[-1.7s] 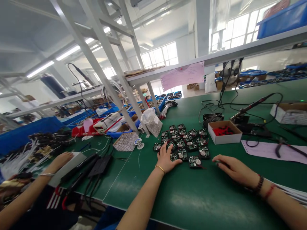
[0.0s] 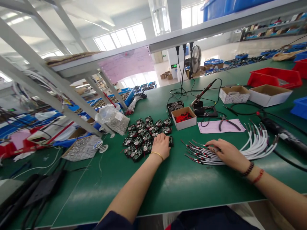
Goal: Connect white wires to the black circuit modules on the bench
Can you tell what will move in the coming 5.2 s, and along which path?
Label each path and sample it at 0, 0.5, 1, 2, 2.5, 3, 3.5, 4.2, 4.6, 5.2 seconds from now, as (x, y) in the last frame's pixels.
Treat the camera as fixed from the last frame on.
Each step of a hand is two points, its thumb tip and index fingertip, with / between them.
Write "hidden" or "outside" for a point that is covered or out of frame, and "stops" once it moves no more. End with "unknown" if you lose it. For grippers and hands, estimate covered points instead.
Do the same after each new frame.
black circuit module: (169, 141) (175, 147) (181, 167) (192, 171) (190, 173) (189, 170) (191, 174) (189, 174) (185, 179) (198, 134)
white wire: hidden hidden (235, 176) (240, 174) (241, 180) (236, 175) (243, 183) (240, 186) (234, 188) (221, 175)
small metal tool: (213, 149) (226, 165) (227, 183) (212, 192) (213, 183) (207, 192) (210, 175) (213, 181) (220, 193) (224, 150)
left hand: (170, 146)/(169, 139) (181, 154)/(177, 141) (173, 159)/(182, 156) (194, 174)/(194, 163) (192, 177)/(190, 163) (192, 173)/(191, 163) (193, 180)/(190, 164) (193, 187)/(193, 167) (196, 199)/(199, 176) (202, 137)/(202, 131)
right hand: (212, 147)/(205, 146) (216, 160)/(213, 160) (207, 175)/(205, 179) (201, 173)/(199, 177) (199, 174)/(198, 183) (198, 172)/(198, 182) (194, 169)/(202, 188) (196, 175)/(200, 194) (201, 188)/(193, 203) (220, 150)/(218, 151)

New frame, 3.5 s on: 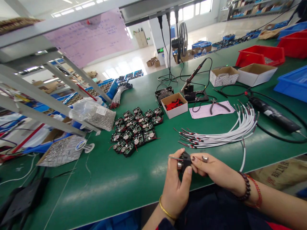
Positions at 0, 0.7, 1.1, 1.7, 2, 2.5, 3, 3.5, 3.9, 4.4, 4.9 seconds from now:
black circuit module: (185, 162) (182, 164) (178, 170) (190, 121) (188, 119) (190, 119) stops
black circuit module: (157, 119) (157, 119) (157, 119) (157, 119) (157, 119) (157, 121) (162, 132) (162, 145) (178, 152) (182, 152) (184, 154)
white wire: (242, 167) (238, 170) (231, 173) (217, 160) (212, 156) (207, 132) stops
white wire: hidden hidden hidden hidden hidden hidden (229, 140) (223, 142) (223, 141) (224, 150) (224, 153)
small metal tool: (204, 159) (207, 165) (215, 176) (215, 133) (208, 132) (222, 120) (227, 152) (224, 150) (212, 153) (205, 164) (206, 154)
left hand: (187, 166)/(183, 151) (188, 173)/(186, 155) (192, 185)/(193, 163) (194, 123)/(193, 117) (187, 123)/(185, 117) (162, 120)/(159, 116) (160, 130)/(169, 127) (161, 150)/(171, 136) (184, 166)/(182, 142) (183, 155)/(185, 143) (186, 161)/(184, 144)
right hand: (188, 156)/(197, 173) (190, 162)/(195, 179) (196, 176)/(189, 189) (212, 134)/(210, 134) (208, 132)/(206, 135) (225, 121)/(222, 122) (208, 146)/(202, 147) (205, 146)/(200, 148) (198, 148)/(195, 150) (193, 152)/(191, 155) (189, 150)/(193, 164)

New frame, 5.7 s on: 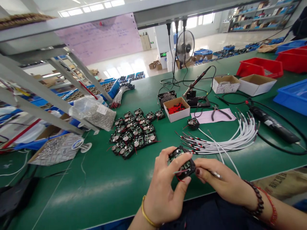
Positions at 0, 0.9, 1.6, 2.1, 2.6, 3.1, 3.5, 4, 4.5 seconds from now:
bundle of white wires: (230, 143) (230, 143) (235, 139) (235, 142) (239, 145) (266, 139) (268, 139) (263, 142) (263, 142)
black circuit module: (182, 163) (180, 126) (177, 123) stops
white wire: (221, 148) (221, 148) (221, 148) (247, 164) (231, 160) (223, 162) (204, 148) stops
white wire: (224, 163) (221, 157) (222, 162) (227, 165) (222, 162) (218, 162) (201, 147) stops
small metal tool: (215, 173) (224, 138) (221, 142) hidden hidden hidden hidden (209, 141) (244, 157)
left hand: (187, 178)/(190, 155) (181, 128)/(183, 124) (196, 135)/(206, 129) (192, 139)/(200, 134) (189, 134)/(193, 134) (187, 134)/(192, 135) (190, 138)/(197, 137) (187, 154)/(195, 146) (166, 115)/(164, 109)
right hand: (195, 169)/(192, 180) (222, 140)/(220, 141) (226, 149)/(218, 144) (223, 147)/(219, 146) (229, 148)/(224, 148) (257, 140)/(250, 141) (244, 144)/(235, 140) (212, 141)/(212, 144) (227, 148)/(224, 141)

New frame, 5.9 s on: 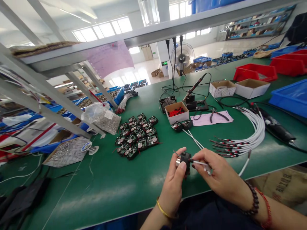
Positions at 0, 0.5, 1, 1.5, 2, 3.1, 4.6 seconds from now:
black circuit module: (184, 161) (185, 163) (185, 163) (184, 167) (176, 142) (182, 134) (182, 134)
black circuit module: (153, 120) (153, 120) (153, 120) (153, 120) (153, 120) (162, 123) (189, 157)
white wire: (241, 172) (240, 174) (237, 175) (236, 175) (213, 167) (223, 164) (223, 164)
small metal tool: (208, 171) (205, 163) (204, 167) (216, 180) (211, 160) (239, 136) (213, 163)
left hand: (183, 162)/(183, 150) (186, 168)/(184, 152) (186, 168)/(185, 152) (191, 183)/(192, 159) (179, 146)/(178, 135) (162, 121)/(161, 118) (188, 157)/(187, 148)
right hand: (195, 161)/(192, 164) (191, 158)/(195, 172) (192, 160)/(195, 173) (197, 173)/(189, 183) (207, 159)/(201, 157) (239, 138)/(235, 139) (200, 157)/(197, 158)

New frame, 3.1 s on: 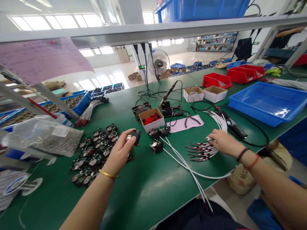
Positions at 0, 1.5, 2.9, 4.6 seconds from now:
black circuit module: (134, 137) (164, 174) (160, 182) (148, 143)
black circuit module: (122, 160) (122, 160) (122, 160) (128, 157)
white wire: hidden (208, 167) (208, 178) (188, 170)
small metal tool: (210, 139) (187, 178) (183, 184) (235, 146)
left hand: (133, 135)/(134, 131) (161, 177)/(163, 162) (163, 191)/(163, 169) (129, 164)/(127, 153)
right hand: (210, 141)/(208, 142) (174, 174)/(172, 174) (167, 184)/(170, 197) (222, 145)/(219, 144)

